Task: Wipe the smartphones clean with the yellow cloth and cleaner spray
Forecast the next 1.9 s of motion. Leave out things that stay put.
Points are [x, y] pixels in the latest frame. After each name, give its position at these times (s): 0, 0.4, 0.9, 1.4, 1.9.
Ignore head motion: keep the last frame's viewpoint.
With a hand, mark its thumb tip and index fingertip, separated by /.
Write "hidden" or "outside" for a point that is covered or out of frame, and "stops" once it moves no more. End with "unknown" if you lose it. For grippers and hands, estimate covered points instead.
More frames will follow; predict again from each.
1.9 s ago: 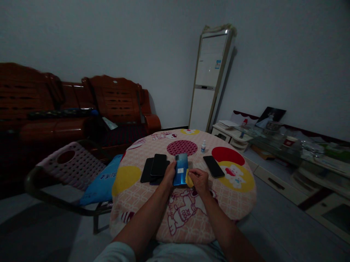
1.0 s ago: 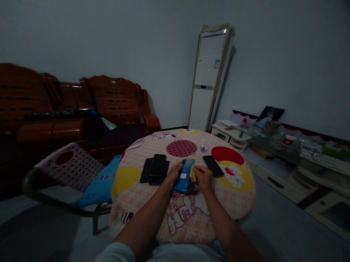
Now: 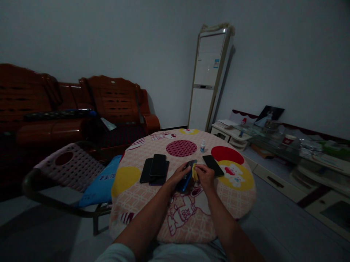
left hand: [191, 167]/[191, 163] [197, 179]/[195, 164] [195, 178]/[200, 169] [188, 167]/[198, 176] [184, 165]/[188, 168]
right hand: [196, 168]/[194, 167] [203, 166]/[199, 163] [202, 166]/[199, 164] [201, 166]/[198, 166] [197, 168]/[196, 167]

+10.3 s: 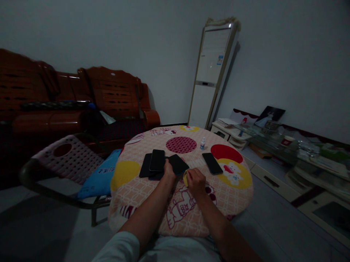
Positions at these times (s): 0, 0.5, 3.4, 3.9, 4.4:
blue-backed smartphone: [177, 164] [177, 164] [184, 169] [184, 168] [187, 170]
yellow cloth: [185, 178] [189, 178] [196, 174] [190, 176] [189, 179]
left hand: [169, 159]/[177, 157] [169, 157]/[179, 156] [180, 158]/[190, 161] [181, 155]/[188, 161] [190, 159]/[191, 156]
right hand: [189, 173]/[186, 176] [193, 172]/[189, 174] [200, 167]/[198, 167] [195, 169]/[192, 168] [190, 172]/[187, 170]

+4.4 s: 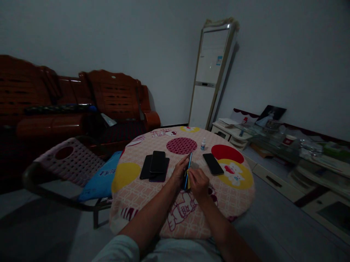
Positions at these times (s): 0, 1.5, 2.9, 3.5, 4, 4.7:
blue-backed smartphone: [188, 171] [189, 173] [180, 170] [178, 169] [179, 165] [212, 162]
left hand: [190, 160]/[191, 156] [192, 162]/[190, 157] [179, 157]/[186, 161] [168, 155]/[180, 154] [170, 154]/[184, 155] [182, 160]/[179, 153]
right hand: [191, 173]/[187, 171] [195, 169]/[191, 169] [194, 175]/[192, 175] [193, 174]/[191, 174] [175, 181]/[185, 161] [210, 167]/[216, 158]

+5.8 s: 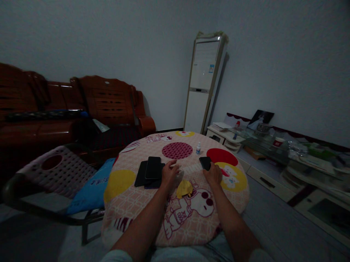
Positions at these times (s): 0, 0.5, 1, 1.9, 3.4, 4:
yellow cloth: [185, 188] [185, 188] [183, 189] [193, 163] [193, 168] [189, 174]
black smartphone: [153, 167] [153, 167] [153, 166] [185, 170] [188, 180] [183, 174]
left hand: [179, 166]/[176, 161] [172, 163]/[172, 160] [158, 169]/[149, 162] [182, 170]/[184, 163] [184, 168]/[194, 173] [179, 165]/[188, 168]
right hand: [205, 169]/[211, 163] [205, 169]/[211, 162] [186, 182]/[188, 183] [198, 164]/[194, 160] [194, 163]/[192, 163] [190, 170]/[188, 170]

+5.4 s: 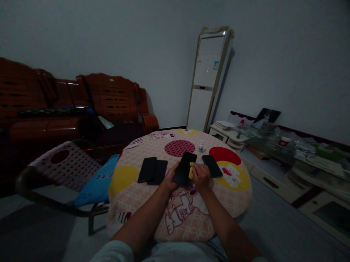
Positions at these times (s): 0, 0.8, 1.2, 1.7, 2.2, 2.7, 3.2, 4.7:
yellow cloth: [191, 170] [194, 170] [187, 170] [198, 166] [185, 171] [198, 167] [182, 174] [175, 176]
black smartphone: [185, 169] [186, 169] [186, 169] [188, 177] [190, 175] [188, 177] [184, 169] [179, 164]
left hand: [180, 162]/[188, 164] [180, 162]/[188, 164] [180, 162]/[189, 164] [186, 164]/[196, 167] [183, 163]/[192, 167] [185, 163]/[196, 166] [176, 159]/[186, 158] [171, 159]/[181, 160]
right hand: [194, 166]/[192, 165] [197, 166]/[195, 162] [189, 171]/[187, 170] [201, 163]/[199, 163] [185, 174]/[183, 171] [201, 163]/[199, 164] [183, 175]/[181, 177] [177, 180]/[174, 180]

